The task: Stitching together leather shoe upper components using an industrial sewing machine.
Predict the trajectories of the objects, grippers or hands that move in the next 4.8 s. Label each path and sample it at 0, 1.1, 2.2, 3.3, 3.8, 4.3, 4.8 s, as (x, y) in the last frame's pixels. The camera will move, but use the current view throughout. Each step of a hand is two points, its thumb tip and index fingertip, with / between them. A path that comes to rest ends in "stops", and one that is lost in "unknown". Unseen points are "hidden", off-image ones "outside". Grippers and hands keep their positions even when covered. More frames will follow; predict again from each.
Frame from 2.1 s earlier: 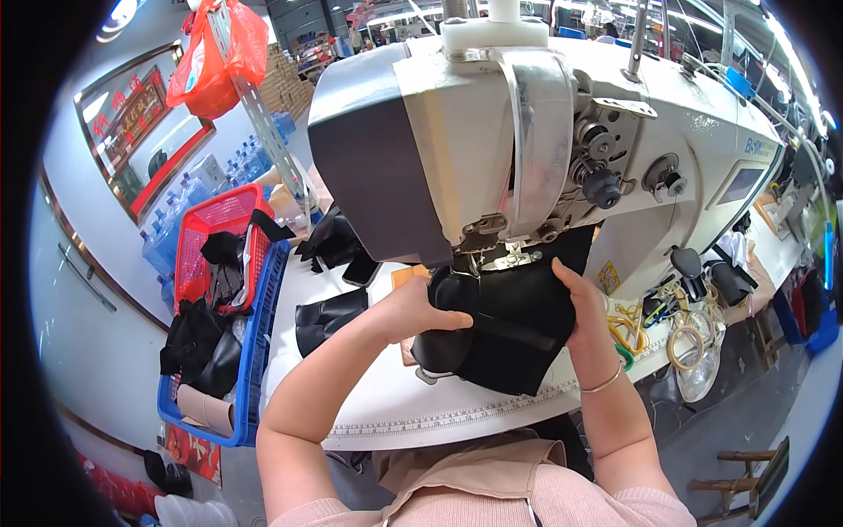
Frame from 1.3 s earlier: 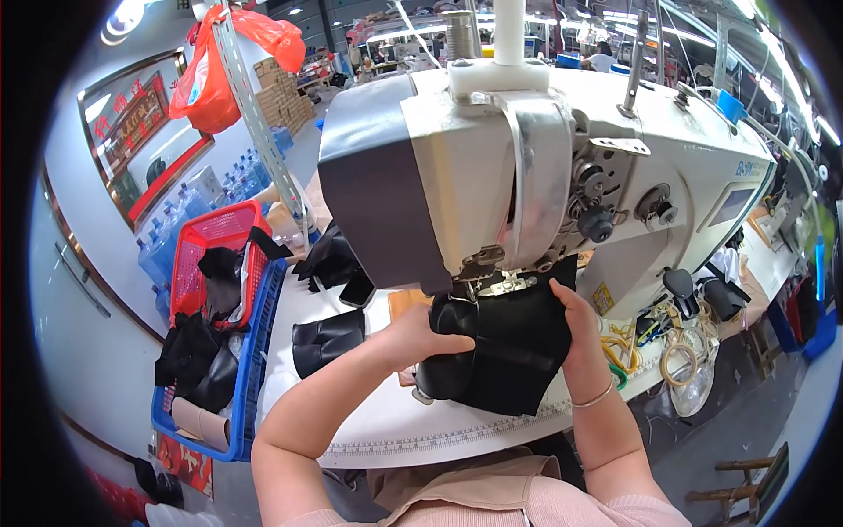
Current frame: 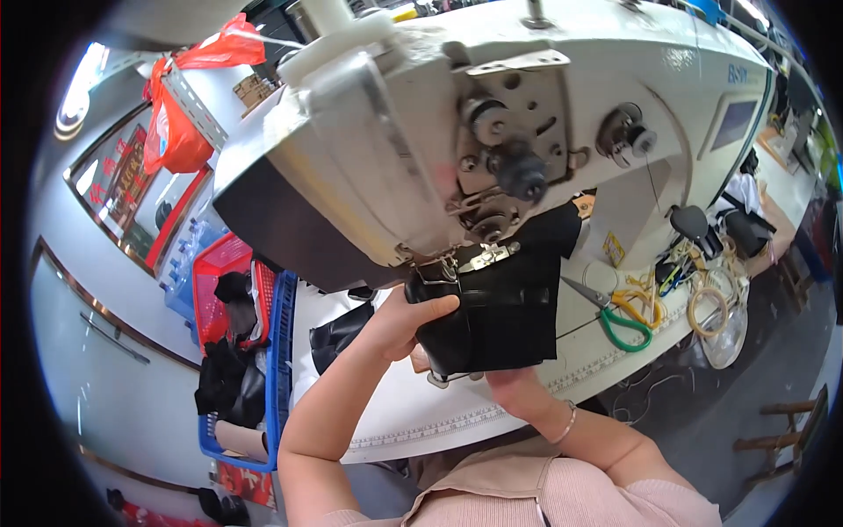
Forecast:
black leather shoe upper: (501, 314) (494, 305) (496, 296) (496, 321) (499, 315) stops
right hand: (475, 377)/(473, 347) (476, 310)/(485, 294) (470, 305)/(478, 291) (567, 294)/(560, 282) (557, 242)/(564, 229) (540, 270)/(540, 252) (565, 250)/(570, 249)

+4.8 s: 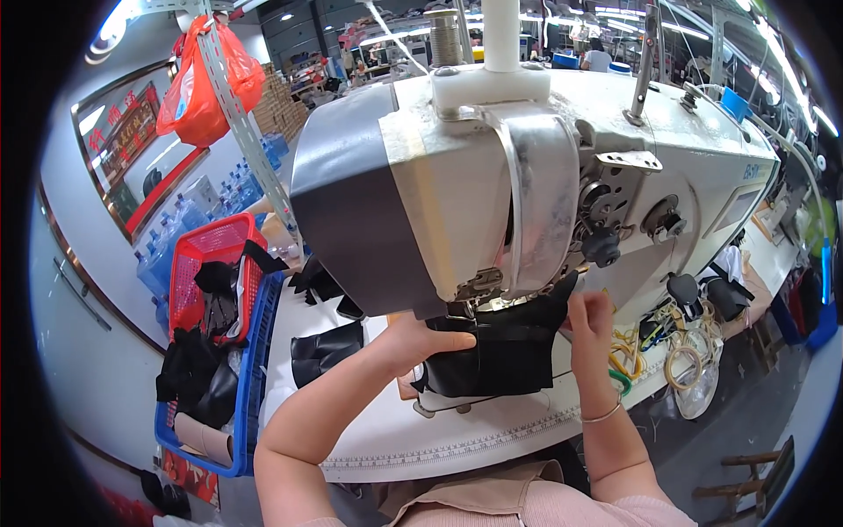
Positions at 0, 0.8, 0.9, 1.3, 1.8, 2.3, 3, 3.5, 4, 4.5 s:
right hand: (569, 296)/(572, 295) (523, 302)/(523, 304) (522, 296)/(521, 299) (521, 301)/(522, 299) (522, 292)/(522, 283) (520, 297)/(523, 266) (525, 287)/(531, 263) (527, 299)/(536, 278) (526, 279)/(523, 261) (529, 271)/(522, 260)

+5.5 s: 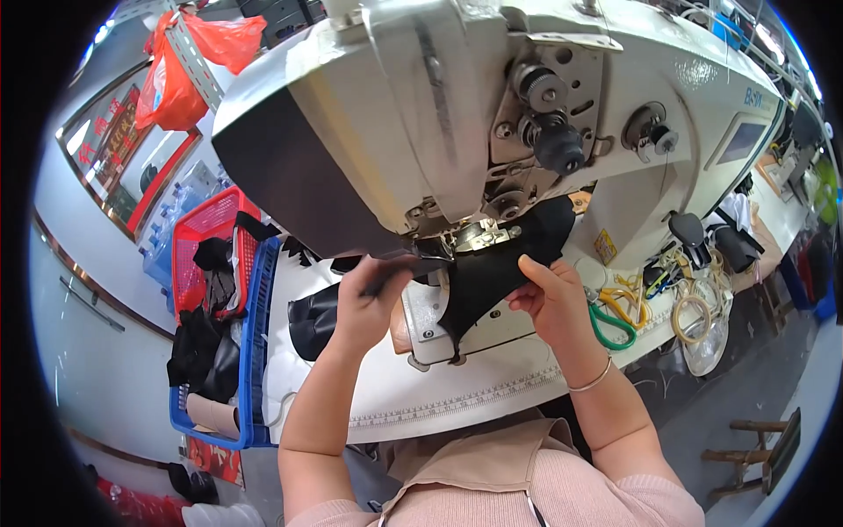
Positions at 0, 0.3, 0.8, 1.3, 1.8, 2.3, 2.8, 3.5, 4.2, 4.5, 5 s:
black leather shoe upper: (485, 277) (480, 280) (477, 284) (472, 281) (467, 283) (462, 292) (463, 291) (467, 289) (472, 278) (471, 275) (465, 259)
left hand: (408, 279)/(410, 265) (424, 313)/(424, 310) (417, 294)/(426, 278) (429, 313)/(440, 297) (425, 302)/(437, 286) (412, 294)/(432, 287) (419, 300)/(435, 284) (434, 313)/(450, 300) (442, 301)/(455, 292) (442, 297)/(455, 287) (428, 274)/(441, 272)
right hand: (525, 257)/(516, 269) (530, 258)/(516, 271) (531, 243)/(522, 251) (530, 221)/(526, 229) (523, 208)/(516, 201) (487, 308)/(482, 307) (485, 316)/(479, 309) (497, 314)/(491, 311) (513, 296)/(510, 306) (513, 287)/(512, 299) (506, 255)/(510, 266)

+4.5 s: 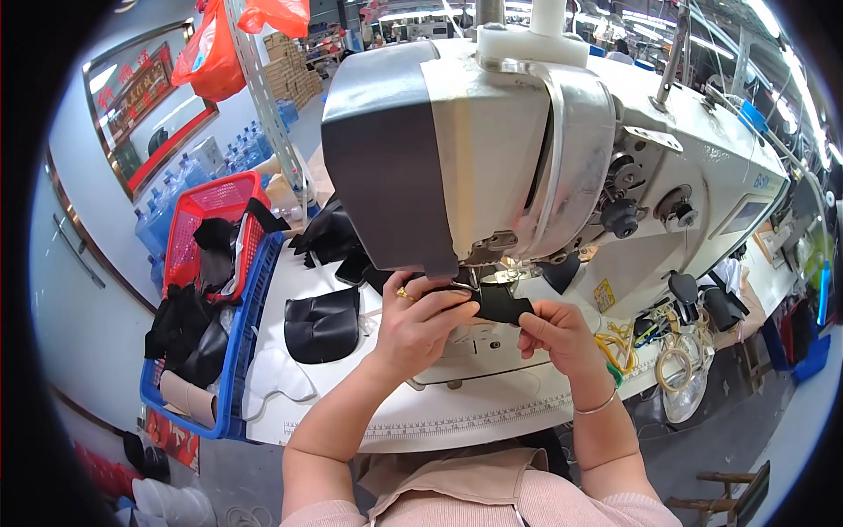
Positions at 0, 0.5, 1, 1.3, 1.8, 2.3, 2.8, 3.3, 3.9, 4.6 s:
black leather shoe upper: (487, 302) (483, 287) (409, 295) (414, 273) (335, 273) (386, 379) (482, 452) (491, 398) (484, 353) (484, 352)
left hand: (457, 319)/(473, 311) (445, 295)/(459, 295) (442, 319)/(447, 309) (388, 249)/(414, 240) (332, 338)/(339, 312) (367, 422)/(378, 399) (501, 465)/(507, 455) (459, 383)/(460, 366) (474, 304)/(470, 295) (474, 304)/(469, 292)
right hand: (524, 319)/(520, 329) (521, 289)/(522, 299) (534, 284)/(539, 273) (543, 276)/(543, 261) (472, 344)/(478, 314) (431, 367)/(426, 339) (524, 440)/(491, 383) (536, 353)/(536, 329) (507, 285)/(508, 259) (503, 287)/(505, 243)

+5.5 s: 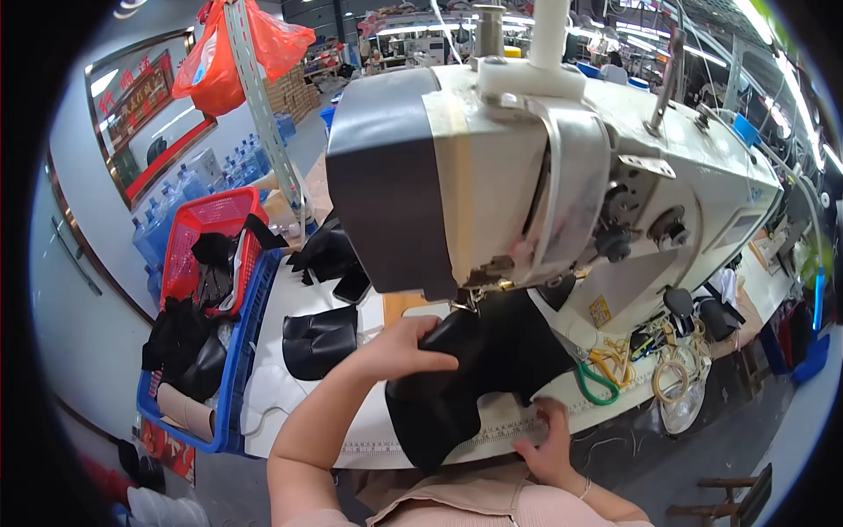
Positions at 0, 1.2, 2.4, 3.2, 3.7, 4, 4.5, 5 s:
black leather shoe upper: (477, 369) (483, 374) (489, 354) (493, 352) (488, 354) (495, 350) (491, 348) (489, 343)
left hand: (456, 367)/(447, 344) (445, 336)/(453, 313) (445, 317)/(443, 287) (447, 309)/(441, 291) (441, 335)/(444, 301) (448, 334)/(440, 303) (443, 339)/(440, 306) (444, 331)/(440, 300)
right hand: (516, 437)/(541, 409) (561, 376)/(555, 371) (568, 307)/(558, 301) (563, 260)/(564, 242) (547, 379)/(535, 368) (535, 356)/(533, 336) (529, 362)/(527, 343) (537, 341)/(535, 322)

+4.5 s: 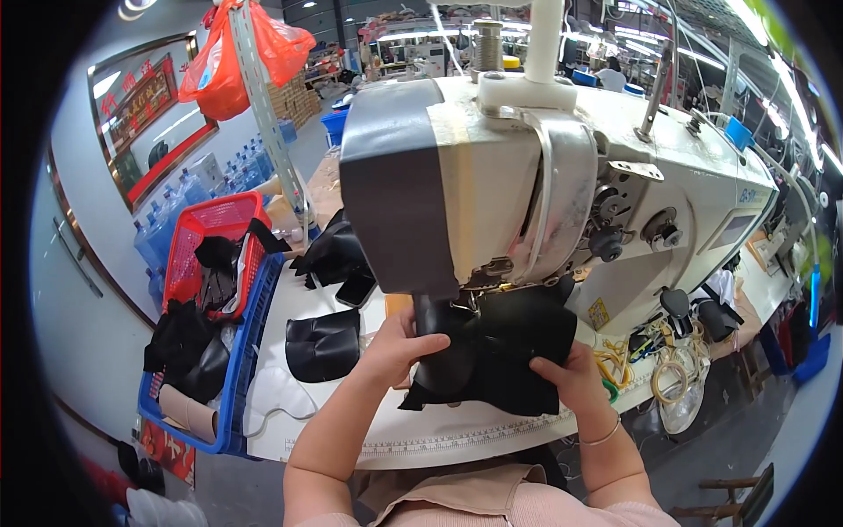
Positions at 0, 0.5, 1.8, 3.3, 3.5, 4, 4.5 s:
black leather shoe upper: (494, 349) (492, 344) (491, 339) (478, 334) (477, 335) (469, 336) (466, 336)
left hand: (447, 340)/(444, 308) (448, 332)/(444, 302) (454, 330)/(455, 308) (452, 320)/(450, 301) (454, 315)/(453, 297) (449, 313)/(446, 295) (446, 305)/(442, 289)
right hand: (531, 363)/(529, 345) (539, 342)/(537, 324) (533, 364)/(530, 349) (545, 303)/(538, 292) (546, 303)/(539, 290) (517, 331)/(508, 325) (518, 316)/(507, 306)

